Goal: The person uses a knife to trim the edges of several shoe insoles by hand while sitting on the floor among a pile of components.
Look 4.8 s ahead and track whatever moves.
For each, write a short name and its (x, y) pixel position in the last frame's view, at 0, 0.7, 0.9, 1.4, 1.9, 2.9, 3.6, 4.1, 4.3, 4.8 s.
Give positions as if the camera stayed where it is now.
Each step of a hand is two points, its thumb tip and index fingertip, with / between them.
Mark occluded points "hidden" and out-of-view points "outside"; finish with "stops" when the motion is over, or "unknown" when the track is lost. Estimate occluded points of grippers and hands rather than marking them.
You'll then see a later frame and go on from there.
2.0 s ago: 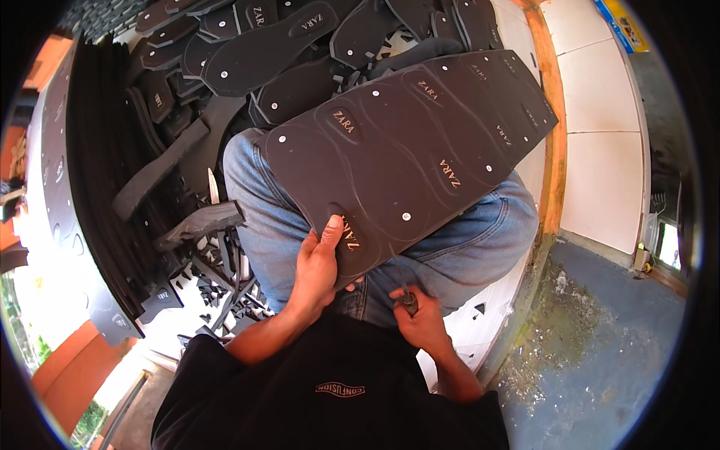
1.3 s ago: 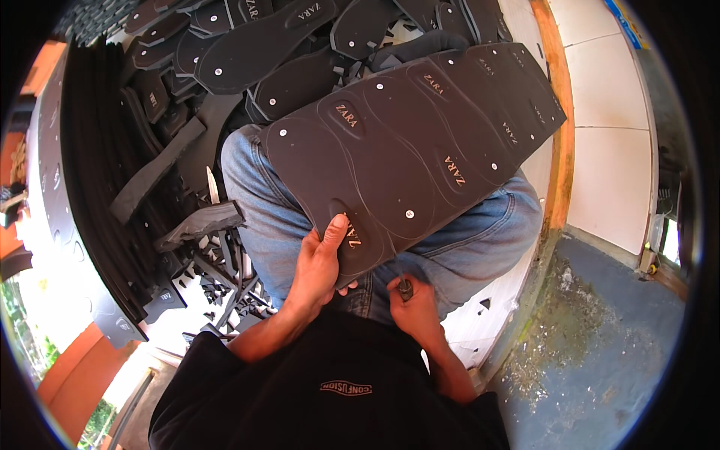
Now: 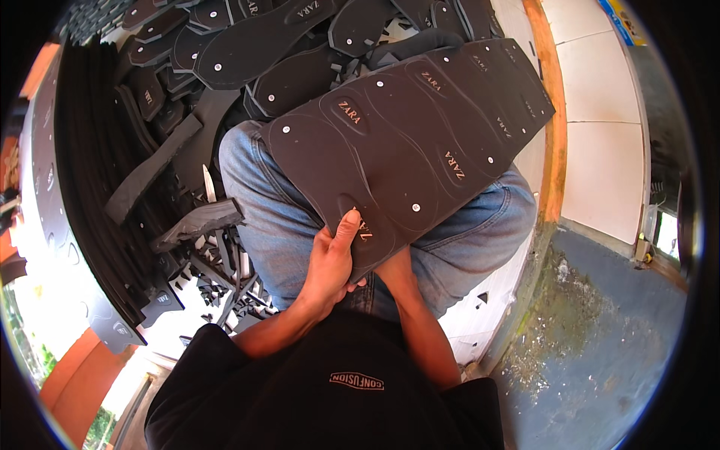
dark foam sheet of ZARA insoles: (416, 144) (416, 143) (417, 144) (416, 143) (447, 114) stops
trimming knife: hidden hidden hidden hidden (312, 101) (416, 253) (523, 168) (442, 248) (433, 243) (441, 216)
black ZARA insole: hidden hidden hidden hidden (320, 239) (358, 274) (359, 152) (362, 180) (351, 183) (348, 192)
left hand: (355, 208)/(369, 235) (351, 208)/(365, 237) (349, 208)/(364, 237) (344, 211)/(359, 237) (305, 291)/(318, 287) (370, 204)/(372, 210) (382, 216)/(383, 205) (398, 210)/(400, 218) (387, 220)/(388, 224) (335, 201)/(346, 196)
right hand: (357, 232)/(362, 213) (353, 204)/(361, 188) (350, 191)/(358, 175) (348, 162)/(357, 150) (319, 127)/(332, 130) (406, 257)/(422, 265) (470, 176)/(462, 186) (435, 251)/(442, 269) (429, 250)/(436, 263) (404, 252)/(406, 262)

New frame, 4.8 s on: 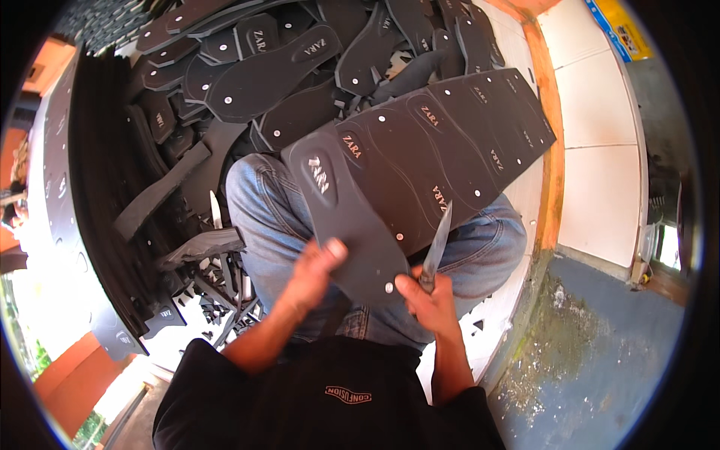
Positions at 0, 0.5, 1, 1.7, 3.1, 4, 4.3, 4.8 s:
dark foam sheet of ZARA insoles: (439, 152) (439, 152) (439, 152) (439, 152) (450, 152) (434, 189) (430, 188) (427, 187)
trimming knife: (435, 250) (402, 276) (405, 222) (437, 275) (458, 262) (405, 315) (401, 300) hidden
black ZARA insole: (349, 225) (343, 293) (349, 296) (356, 213) hidden hidden hidden hidden
left hand: (336, 234)/(347, 229) (359, 223)/(362, 229) (377, 236)/(378, 235) (404, 247)/(404, 243) (379, 214)/(378, 215) (367, 256)/(368, 261) (366, 262)/(367, 267) (366, 263)/(369, 269)
right hand: (399, 283)/(401, 292) (393, 279)/(407, 294) (403, 227)/(411, 236) (430, 282)/(438, 296) (435, 283)/(436, 288) (398, 322)/(395, 318) (393, 309)/(393, 310) (384, 282)/(387, 274)

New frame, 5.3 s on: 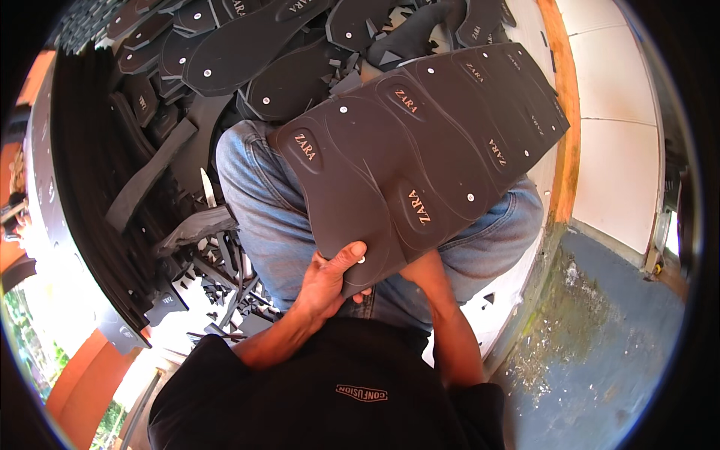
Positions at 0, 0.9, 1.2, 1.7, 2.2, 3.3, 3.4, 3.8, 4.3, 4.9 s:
dark foam sheet of ZARA insoles: (428, 152) (410, 146) (410, 145) (501, 101) stops
trimming knife: hidden hidden hidden (325, 81) (490, 197) (413, 184) (451, 141) (527, 175) (458, 219) (443, 213)
black ZARA insole: hidden hidden hidden (313, 227) (335, 177) (356, 291) (358, 283) (372, 139) (370, 144) (363, 152)
left hand: (359, 241)/(363, 248) (356, 242)/(363, 251) (355, 242)/(362, 251) (311, 298)/(320, 286) (183, 234)/(233, 177) (379, 240)/(384, 227) (377, 228)/(383, 216) (418, 214)/(423, 206) (420, 150)/(425, 167) (416, 174)/(417, 189)
right hand: (387, 244)/(388, 221) (377, 200)/(382, 180) (373, 169)/(375, 158) (325, 111)/(314, 123) (443, 195)/(441, 201) (394, 204)/(407, 210) (405, 191)/(410, 204) (457, 189)/(455, 212) (448, 230)/(456, 253) (436, 211)/(441, 223)

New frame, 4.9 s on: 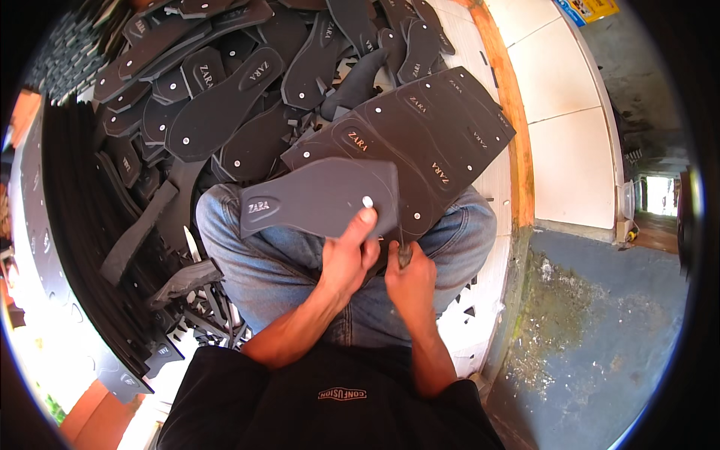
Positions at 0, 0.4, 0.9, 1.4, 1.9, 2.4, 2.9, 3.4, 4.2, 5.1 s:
trimming knife: (403, 242) (432, 261) (405, 262) (398, 238) (413, 237) (395, 278) (399, 244) (381, 287) (457, 227) (372, 260)
black ZARA insole: (323, 200) (329, 225) (326, 213) (324, 219) (328, 246) (321, 249) (305, 257) (315, 311) (284, 131) (299, 237)
left hand: (369, 213)/(373, 225) (375, 243)/(381, 258) (370, 221)/(378, 234) (368, 237)/(374, 245) (373, 279)/(375, 279) (361, 284)/(362, 289) (353, 315)/(353, 303) (302, 233)/(303, 243) (245, 212)/(247, 204) (346, 284)/(343, 276)
right hand: (396, 241)/(403, 252) (417, 260)/(425, 276) (400, 274)/(408, 285) (394, 248)/(402, 263) (401, 245)/(410, 256) (395, 287)/(403, 289) (373, 275)/(375, 283) (367, 290)/(387, 302) (426, 243)/(428, 261) (371, 268)/(380, 272)

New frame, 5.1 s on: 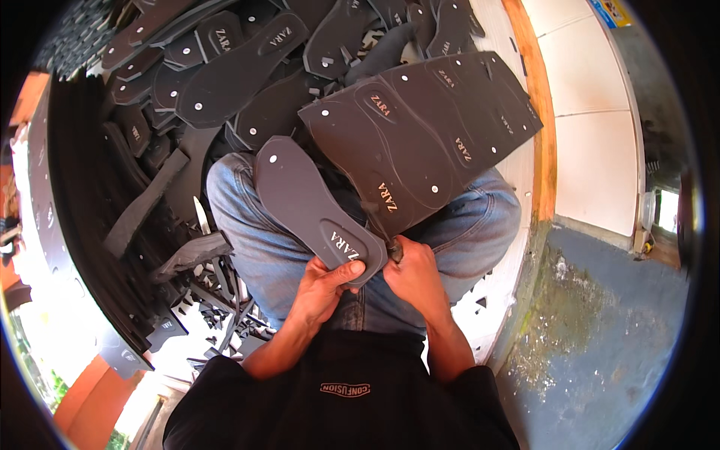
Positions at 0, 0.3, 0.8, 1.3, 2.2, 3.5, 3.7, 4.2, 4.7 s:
dark foam sheet of ZARA insoles: (421, 135) (421, 135) (432, 127) (393, 169) (397, 184) (387, 180) (389, 178) (384, 176) (384, 174)
trimming knife: (389, 241) (435, 230) (434, 244) (409, 285) (403, 303) hidden hidden hidden hidden
black ZARA insole: (315, 211) (216, 3) outside hidden hidden hidden hidden hidden hidden
left hand: (361, 265)/(359, 257) (255, 33)/(259, 27) (378, 186)/(380, 186) (324, 230)/(335, 226) (340, 245)/(351, 243) (351, 245)/(365, 256) (354, 240)/(367, 253) (346, 240)/(360, 254) (344, 243)/(359, 258)
right hand: (388, 250)/(397, 254) (416, 249)/(425, 262) (414, 263)/(419, 270) (399, 306)/(401, 302) (399, 315)/(396, 314) (352, 264)/(360, 243) (354, 255)/(362, 240) (350, 231)/(357, 215) (350, 207)/(355, 193)

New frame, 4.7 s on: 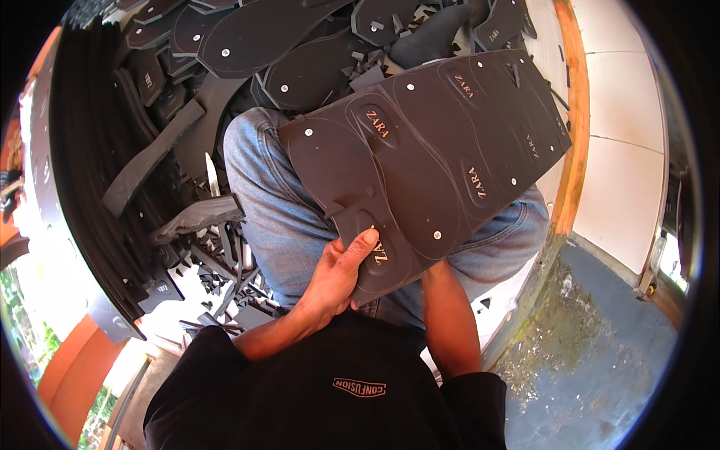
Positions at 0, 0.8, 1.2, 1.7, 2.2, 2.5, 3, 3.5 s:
dark foam sheet of ZARA insoles: (430, 160) (475, 117) stops
trimming knife: hidden (346, 78) (498, 180) (561, 206) (459, 228) (454, 221) (477, 184) (463, 260)
black ZARA insole: hidden (306, 227) (322, 219) (379, 165) (399, 144) (392, 147) (373, 223) (356, 222)
left hand: (373, 228)/(385, 245) (303, 294)/(317, 286) (247, 220)/(261, 221) (424, 206)/(420, 215) (444, 156)/(443, 184) (442, 162)/(437, 186) (413, 269)/(405, 272) (309, 133)/(325, 134)
right hand: (381, 187)/(387, 173) (337, 130)/(340, 131) (428, 191)/(424, 189) (526, 199)/(509, 211) (453, 250)/(459, 239) (448, 243)/(455, 233) (464, 193)/(471, 194) (422, 281)/(420, 275)

